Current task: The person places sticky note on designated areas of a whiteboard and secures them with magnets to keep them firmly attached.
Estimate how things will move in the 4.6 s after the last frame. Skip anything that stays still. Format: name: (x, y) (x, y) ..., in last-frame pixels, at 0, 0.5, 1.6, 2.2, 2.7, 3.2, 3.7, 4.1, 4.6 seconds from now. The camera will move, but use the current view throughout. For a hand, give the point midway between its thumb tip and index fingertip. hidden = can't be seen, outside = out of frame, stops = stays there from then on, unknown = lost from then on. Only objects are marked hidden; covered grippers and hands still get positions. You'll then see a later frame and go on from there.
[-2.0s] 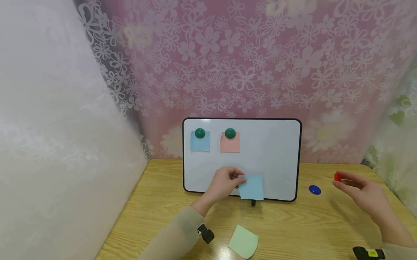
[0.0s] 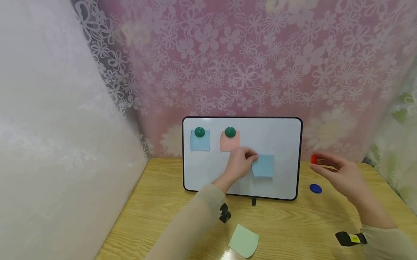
light blue sticky note: (263, 165) (264, 160) (266, 150) (267, 147) (267, 146) stops
red round magnet: (314, 159) (304, 156) (278, 147) (276, 145) (275, 143) (274, 140) (273, 137) stops
left hand: (262, 156) (264, 150) (265, 140) (267, 138) stops
right hand: (316, 159) (305, 157) (281, 148) (279, 145) (278, 144) (277, 139) (276, 137) stops

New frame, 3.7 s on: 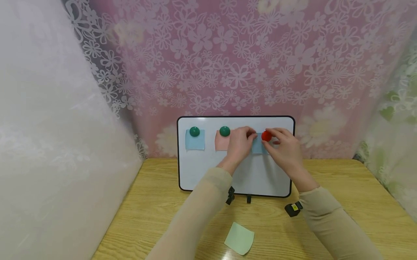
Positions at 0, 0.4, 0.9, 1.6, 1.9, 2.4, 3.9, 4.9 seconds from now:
left hand: (260, 134) (260, 133) (260, 133) (259, 134) (259, 134) (259, 134) (264, 147) (262, 186)
right hand: (269, 136) (268, 135) (267, 134) (266, 134) (266, 134) (266, 134) (287, 146) (298, 162)

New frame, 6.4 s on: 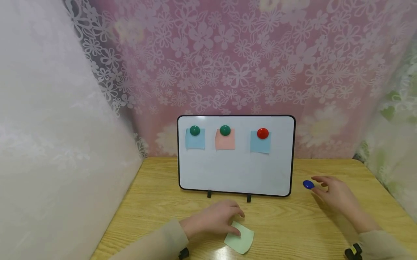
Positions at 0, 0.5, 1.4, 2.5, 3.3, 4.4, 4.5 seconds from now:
left hand: (247, 225) (249, 232) (247, 236) (247, 236) (247, 236) (244, 231) (243, 231)

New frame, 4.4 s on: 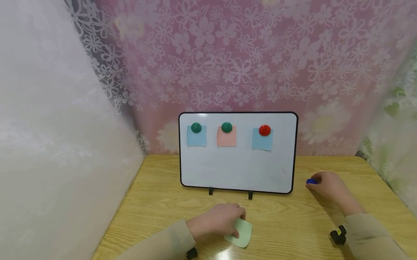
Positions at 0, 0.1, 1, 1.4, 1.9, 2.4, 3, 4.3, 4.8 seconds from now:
light green sticky note: (240, 233) (239, 232) (237, 231) (237, 230) (238, 227) (239, 222) (238, 217) (233, 202) (228, 194)
left hand: (245, 229) (245, 228) (241, 223) (242, 221) (242, 217) (242, 213) (240, 208) (232, 195) (227, 189)

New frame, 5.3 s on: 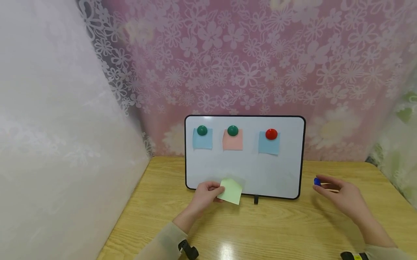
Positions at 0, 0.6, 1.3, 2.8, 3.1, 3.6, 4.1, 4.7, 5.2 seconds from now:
light green sticky note: (230, 191) (230, 187) (233, 183) (236, 181) (236, 181) (235, 180) (234, 179) stops
blue round magnet: (317, 182) (314, 181) (305, 182) (268, 178) (261, 178) (253, 178) (244, 177) (239, 176) (237, 174)
left hand: (229, 188) (229, 184) (231, 182) (234, 180) stops
right hand: (319, 181) (315, 181) (307, 181) (269, 178) (262, 179) (255, 178) (246, 179) (241, 177) (239, 175)

